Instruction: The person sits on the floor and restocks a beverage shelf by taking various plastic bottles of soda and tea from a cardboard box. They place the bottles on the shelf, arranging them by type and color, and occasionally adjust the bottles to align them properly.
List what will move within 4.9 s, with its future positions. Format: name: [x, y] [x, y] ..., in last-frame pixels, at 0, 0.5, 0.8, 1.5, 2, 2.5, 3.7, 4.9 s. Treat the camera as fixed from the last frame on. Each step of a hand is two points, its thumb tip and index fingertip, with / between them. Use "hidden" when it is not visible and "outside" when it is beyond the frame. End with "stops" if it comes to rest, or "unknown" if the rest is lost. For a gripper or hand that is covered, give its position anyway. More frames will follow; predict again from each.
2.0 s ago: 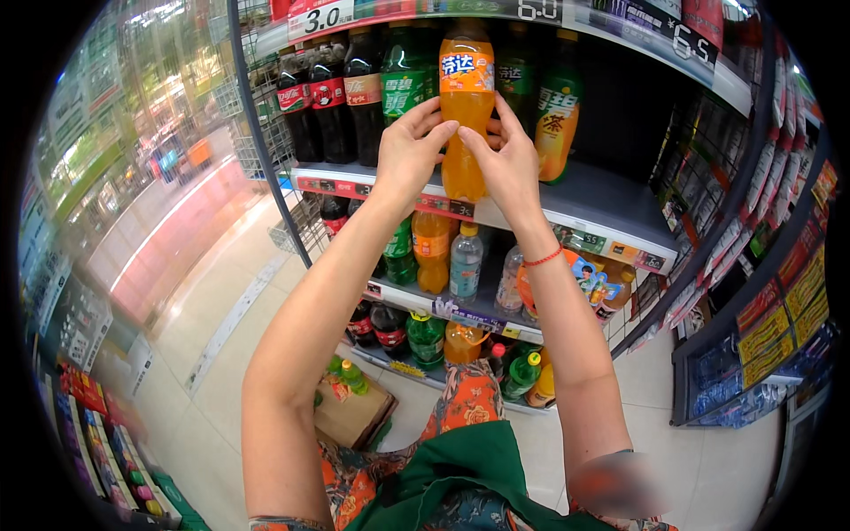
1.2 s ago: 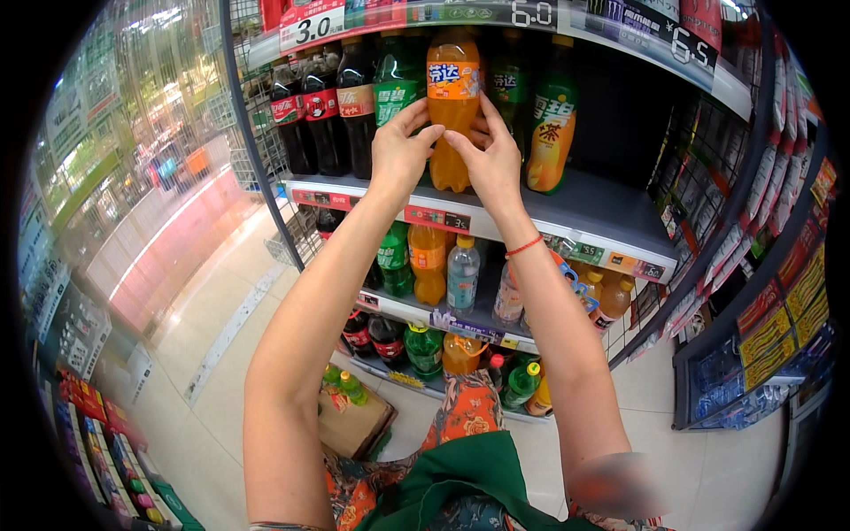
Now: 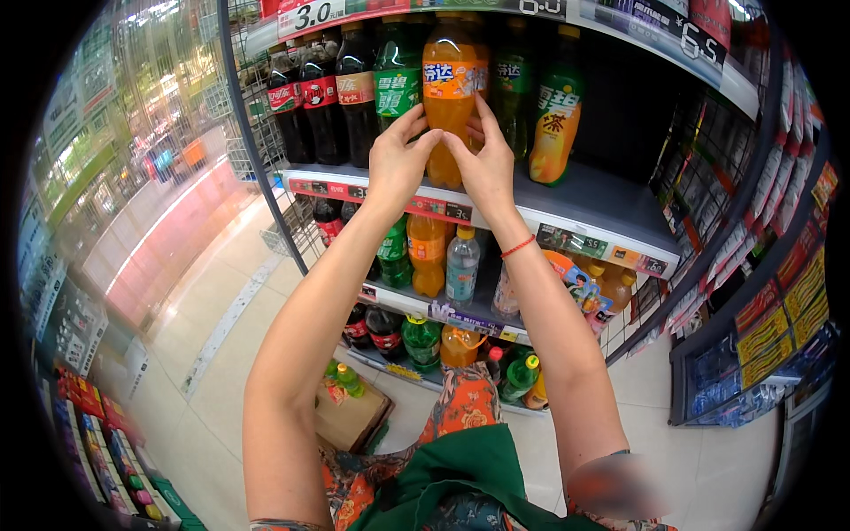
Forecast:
left hand: [437, 130]/[421, 107] [446, 159]/[426, 132] [445, 169]/[425, 141] [402, 288]/[413, 254] [350, 378]/[355, 346] [338, 399]/[343, 385] [353, 394]/[346, 379] [372, 398]/[356, 390]
right hand: [444, 136]/[478, 96] [446, 148]/[491, 117] [440, 152]/[476, 126] [412, 280]/[433, 219] [346, 369]/[348, 322] [340, 389]/[338, 379] [360, 390]/[369, 373] [366, 390]/[380, 373]

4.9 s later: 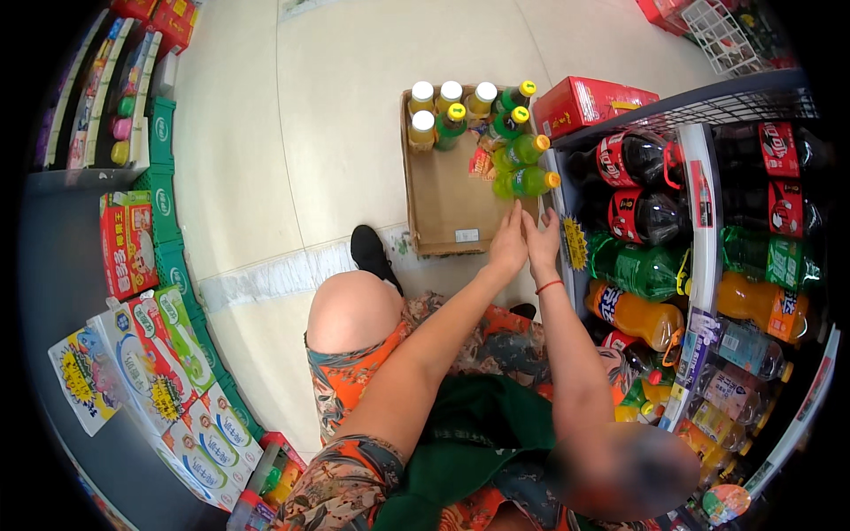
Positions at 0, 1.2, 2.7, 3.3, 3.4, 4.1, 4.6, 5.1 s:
green Fanta bottle: [523, 183] [523, 183] [523, 183] [538, 178] [536, 179] [537, 213] [591, 308] [692, 454]
left hand: [521, 230]/[514, 200] [470, 295]/[475, 277] [500, 254]/[498, 230] [516, 191]/[519, 165] [519, 191]/[524, 166] [513, 224]/[521, 194] [550, 306]/[574, 251] [649, 417]/[686, 349]
right hand: [524, 212]/[549, 210] [530, 235]/[509, 234] [542, 228]/[526, 229] [526, 187]/[539, 185] [523, 184]/[542, 182] [518, 217]/[537, 210] [578, 292]/[597, 265] [673, 416]/[701, 379]

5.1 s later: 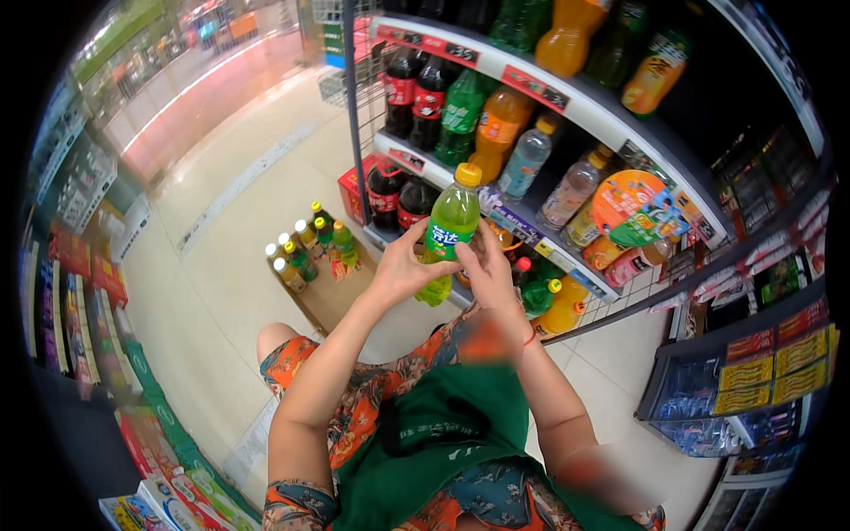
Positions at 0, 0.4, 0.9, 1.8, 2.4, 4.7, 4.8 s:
green Fanta bottle: [449, 234] [540, 195] [621, 133] [646, 52] [632, 36] [620, 31] [619, 32]
left hand: [458, 267]/[437, 219] [543, 230]/[528, 185] [621, 159]/[585, 104] [655, 58]/[628, 40] [649, 41]/[625, 23] [598, 77]/[589, 48] [597, 76]/[589, 48]
right hand: [457, 247]/[470, 216] [515, 257]/[567, 202] [595, 185]/[640, 143] [643, 79]/[653, 54] [626, 59]/[643, 36] [607, 94]/[613, 76] [607, 94]/[613, 76]

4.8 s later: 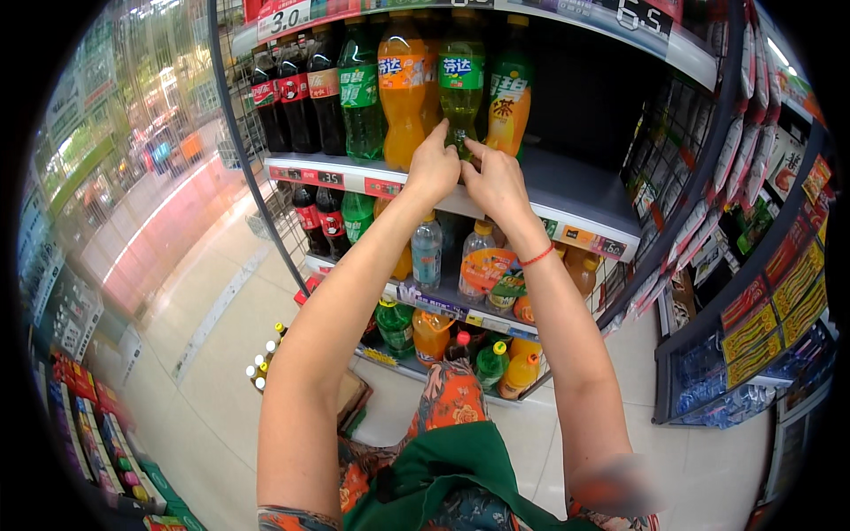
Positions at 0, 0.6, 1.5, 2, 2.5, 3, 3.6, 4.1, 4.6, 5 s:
green Fanta bottle: [315, 358] [315, 358] [315, 358] [315, 358] [315, 358] [319, 354] [320, 356] [318, 361] [333, 343] [370, 313]
left hand: [452, 148]/[443, 120] [423, 185]/[428, 154] [304, 349]/[294, 324] [317, 384]/[307, 371] [323, 378]/[314, 367] [320, 370]/[311, 358] [324, 375]/[312, 359] [331, 373]/[312, 349] [346, 357]/[327, 327] [381, 334]/[362, 293]
right hand: [464, 162]/[469, 138] [433, 186]/[435, 154] [304, 345]/[295, 324] [317, 378]/[314, 363] [327, 371]/[329, 356] [320, 366]/[325, 344] [319, 366]/[326, 346] [317, 364]/[323, 344] [334, 344]/[346, 316] [386, 339]/[396, 297]

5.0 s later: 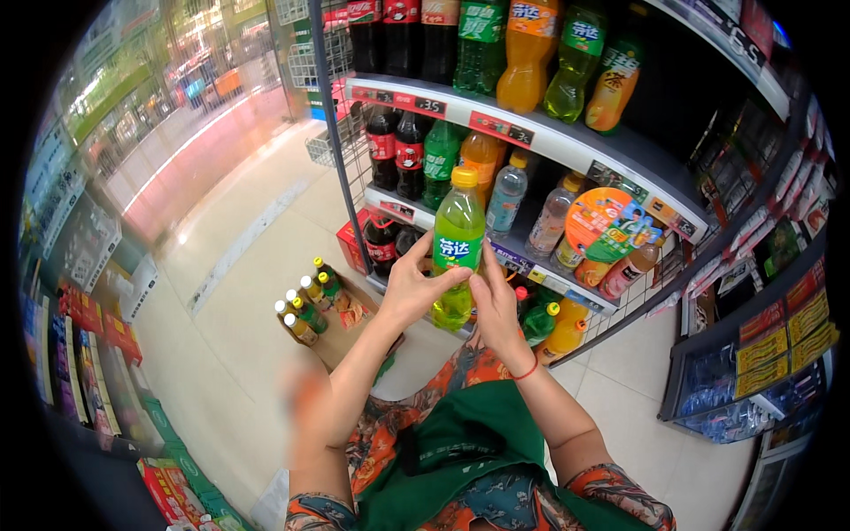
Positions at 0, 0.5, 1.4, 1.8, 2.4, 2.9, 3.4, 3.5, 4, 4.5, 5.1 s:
green Fanta bottle: [575, 58] [575, 58] [575, 58] [575, 58] [575, 58] [575, 58] [578, 53] [579, 52] [582, 47] [586, 37] hidden
green Fanta bottle: [457, 248] [537, 194] [586, 92] [584, 69] [576, 62] [571, 67] [574, 71] [572, 70] [566, 68] [569, 70] [577, 68]
left hand: [466, 271]/[446, 228] [551, 214]/[518, 164] [585, 134]/[554, 93] [583, 106]/[554, 66] [581, 99]/[551, 62] [578, 111]/[565, 80] [585, 121]/[557, 75] [583, 121]/[554, 75] [577, 113]/[546, 71] [577, 112]/[545, 67] [580, 113]/[552, 67]
right hand: [469, 277]/[484, 236] [527, 244]/[565, 194] [583, 124]/[602, 93] [584, 93]/[600, 67] [574, 87]/[593, 65] [570, 93]/[585, 71] [585, 98]/[583, 91] [579, 101]/[580, 91] [566, 100]/[575, 95] [570, 101]/[580, 102] [570, 100]/[580, 103]

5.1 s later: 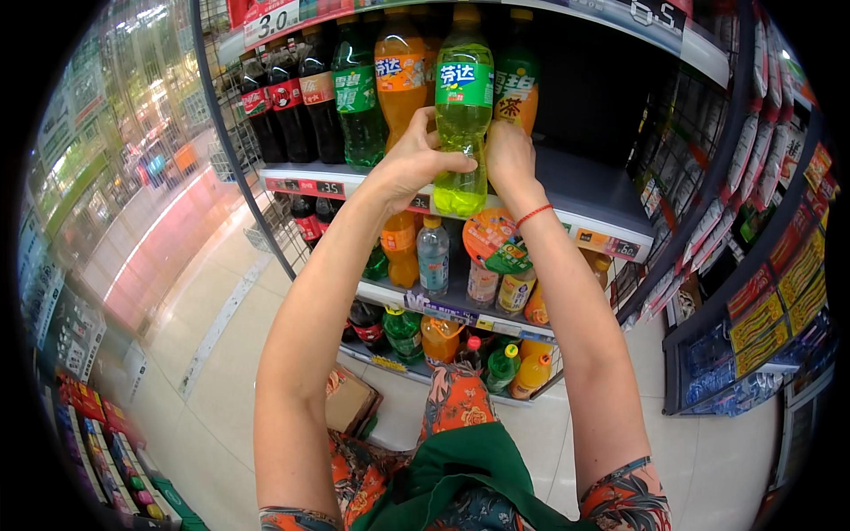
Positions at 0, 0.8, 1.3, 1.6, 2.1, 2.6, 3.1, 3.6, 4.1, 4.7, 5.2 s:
green Fanta bottle: [464, 110] [465, 97] stops
left hand: [473, 162]/[443, 114] [479, 142]/[451, 101] [474, 134]/[442, 85] [473, 141]/[444, 95] [466, 151]/[449, 122] [454, 156]/[432, 125] [476, 176]/[463, 142] [499, 163]/[497, 138] [504, 171]/[506, 159] [504, 176]/[506, 159] [512, 156]/[508, 156]
right hand: [476, 140]/[489, 139] [480, 133]/[483, 123] [472, 122]/[478, 108] [471, 128]/[477, 117] [463, 131]/[473, 117] [459, 137]/[473, 123] [509, 143]/[530, 133] [501, 145]/[529, 131] [509, 156]/[530, 136] [508, 159]/[529, 139] [510, 147]/[529, 132]

